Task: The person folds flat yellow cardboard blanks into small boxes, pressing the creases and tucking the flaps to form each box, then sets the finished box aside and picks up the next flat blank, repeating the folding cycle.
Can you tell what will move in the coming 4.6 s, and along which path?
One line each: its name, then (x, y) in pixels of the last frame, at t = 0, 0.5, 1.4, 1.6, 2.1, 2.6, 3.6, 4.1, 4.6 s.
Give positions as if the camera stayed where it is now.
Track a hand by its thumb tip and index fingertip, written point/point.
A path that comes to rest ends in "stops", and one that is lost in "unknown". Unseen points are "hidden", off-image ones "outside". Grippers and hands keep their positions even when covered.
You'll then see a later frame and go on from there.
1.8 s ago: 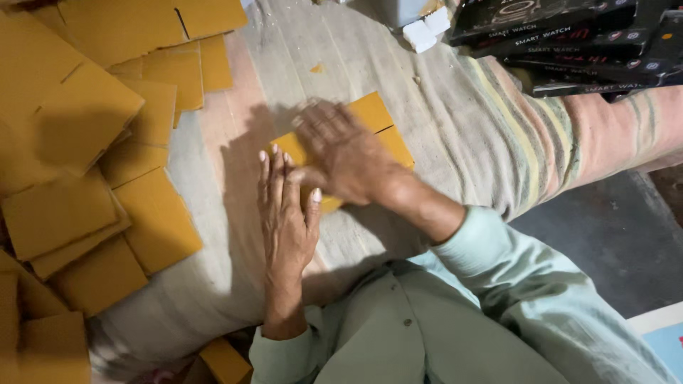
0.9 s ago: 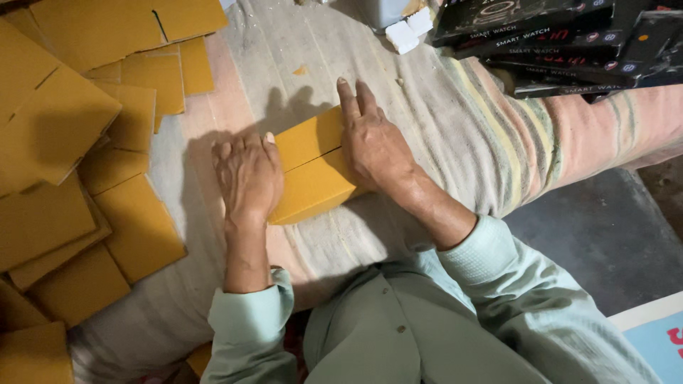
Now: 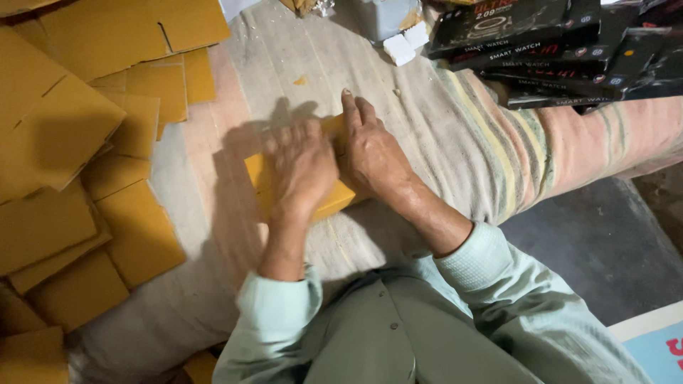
left hand: (324, 136)/(313, 134) (273, 155)/(267, 152) (277, 157)/(275, 150) (285, 149)/(279, 152) (288, 161)/(279, 146) (318, 223)/(271, 161) (319, 222)/(277, 171) (301, 174)/(277, 144) (301, 165)/(282, 142)
right hand: (352, 141)/(354, 89) (333, 141)/(326, 106) (318, 148)/(314, 129) (341, 144)/(343, 125) (345, 132)/(349, 119) (344, 218)/(333, 127) (362, 185)/(347, 137) (311, 176)/(312, 134) (309, 161)/(314, 128)

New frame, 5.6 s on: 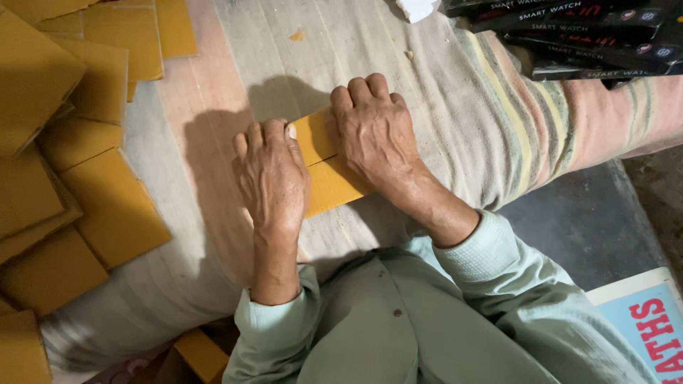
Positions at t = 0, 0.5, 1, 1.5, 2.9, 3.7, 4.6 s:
left hand: (295, 129)/(284, 126) (302, 126)/(283, 128) (301, 130)/(291, 119) (296, 129)/(286, 116) (287, 129)/(276, 112) (305, 132)/(272, 115) (291, 138)/(253, 113)
right hand: (331, 119)/(344, 107) (327, 115)/(343, 107) (315, 123)/(328, 108) (328, 111)/(340, 103) (327, 109)/(337, 95) (329, 114)/(334, 88) (342, 114)/(336, 74)

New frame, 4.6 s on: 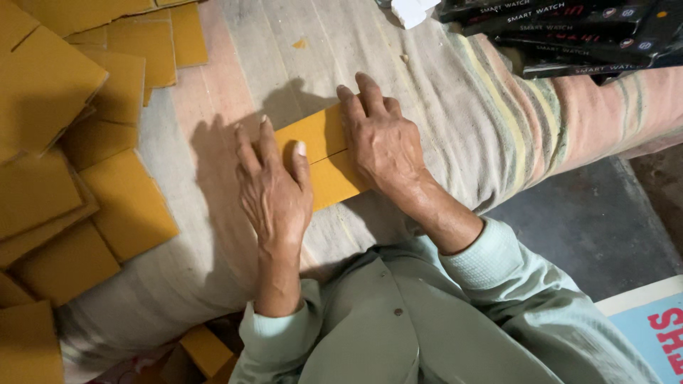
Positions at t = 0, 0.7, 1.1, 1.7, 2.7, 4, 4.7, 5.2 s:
small yellow cardboard box: (322, 158) (320, 160) (321, 157) (320, 158) (317, 154) (336, 136) (315, 149) (322, 134)
left hand: (297, 145)/(261, 119) (316, 159)/(259, 125) (297, 156)/(262, 126) (313, 172)/(263, 137) (278, 166)/(255, 136) (299, 164)/(267, 120) (249, 203)/(235, 166) (282, 176)/(253, 141)
right hand: (348, 121)/(343, 82) (321, 151)/(344, 92) (323, 149)/(346, 91) (349, 135)/(343, 93) (354, 143)/(345, 104) (393, 111)/(394, 57) (399, 171)/(394, 169) (384, 142)/(388, 108)

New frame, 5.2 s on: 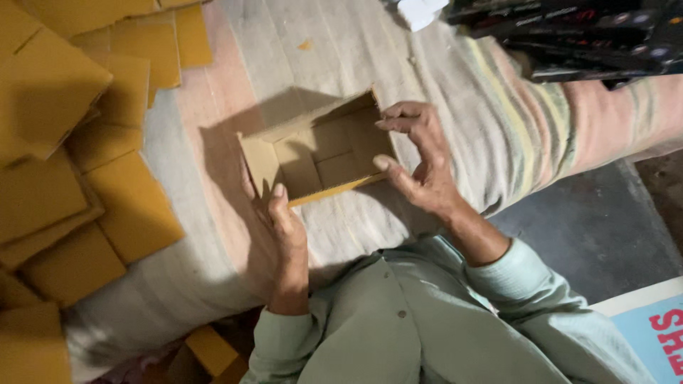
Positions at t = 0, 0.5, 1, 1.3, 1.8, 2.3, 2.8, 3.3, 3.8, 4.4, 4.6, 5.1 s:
small yellow cardboard box: (317, 149) (319, 142) (319, 143) (321, 145) (320, 143) (324, 151) (334, 145) (332, 140) (329, 148) (325, 153) stops
left hand: (278, 189)/(249, 154) (277, 187)/(254, 150) (281, 176)/(273, 134) (289, 179)/(277, 130) (287, 155)/(269, 119) (302, 158)/(288, 130) (206, 193)/(227, 131) (358, 130)/(325, 94) (302, 120)/(295, 122) (292, 115)/(288, 123) (300, 116)/(298, 124) (309, 110)/(301, 120)
right hand: (377, 159)/(381, 126) (360, 151)/(334, 104) (356, 134)/(353, 88) (354, 143)/(352, 105) (343, 120)/(347, 57) (325, 164)/(345, 98) (250, 194)/(248, 138) (336, 142)/(335, 94) (312, 137)/(327, 101) (330, 117)/(341, 109) (304, 130)/(320, 121) (323, 129)/(333, 123)

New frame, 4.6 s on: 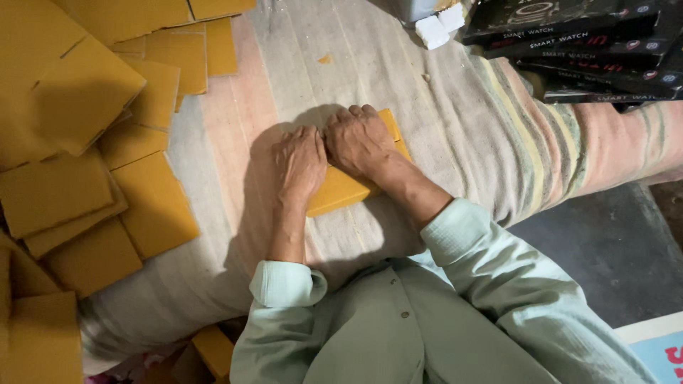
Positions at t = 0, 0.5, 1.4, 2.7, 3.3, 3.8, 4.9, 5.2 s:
left hand: (320, 126)/(316, 134) (328, 121)/(320, 130) (327, 129)/(318, 132) (347, 192)/(329, 149) (353, 203)/(320, 156) (345, 199)/(327, 154) (332, 185)/(316, 154) (348, 193)/(334, 154)
right hand: (322, 140)/(338, 132) (340, 140)/(350, 134) (342, 140)/(353, 132) (345, 199)/(349, 152) (367, 194)/(369, 144) (364, 193)/(361, 150) (370, 180)/(366, 145) (355, 197)/(347, 157)

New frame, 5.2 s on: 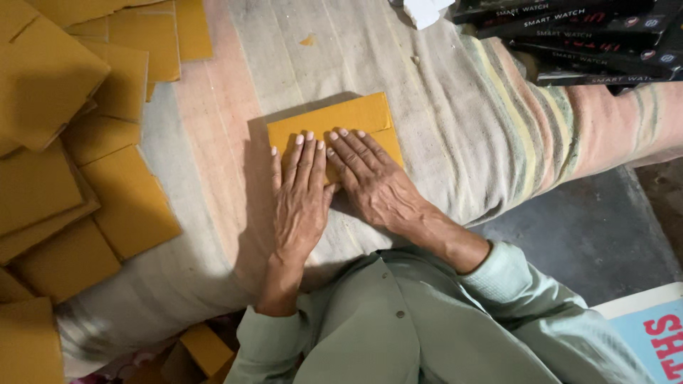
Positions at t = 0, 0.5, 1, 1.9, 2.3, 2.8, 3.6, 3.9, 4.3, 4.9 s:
left hand: (336, 185)/(319, 144) (321, 180)/(311, 137) (323, 187)/(299, 141) (316, 190)/(291, 147) (321, 177)/(298, 141) (307, 159)/(283, 128) (310, 107)/(306, 107) (310, 99)/(306, 107) (312, 104)/(308, 93) (315, 93)/(300, 109)
right hand: (342, 190)/(332, 147) (341, 185)/(332, 138) (351, 170)/(341, 128) (350, 181)/(349, 125) (337, 186)/(339, 135) (351, 141)/(364, 92) (319, 116)/(327, 107) (324, 113)/(340, 102) (302, 105)/(316, 96) (331, 108)/(345, 98)

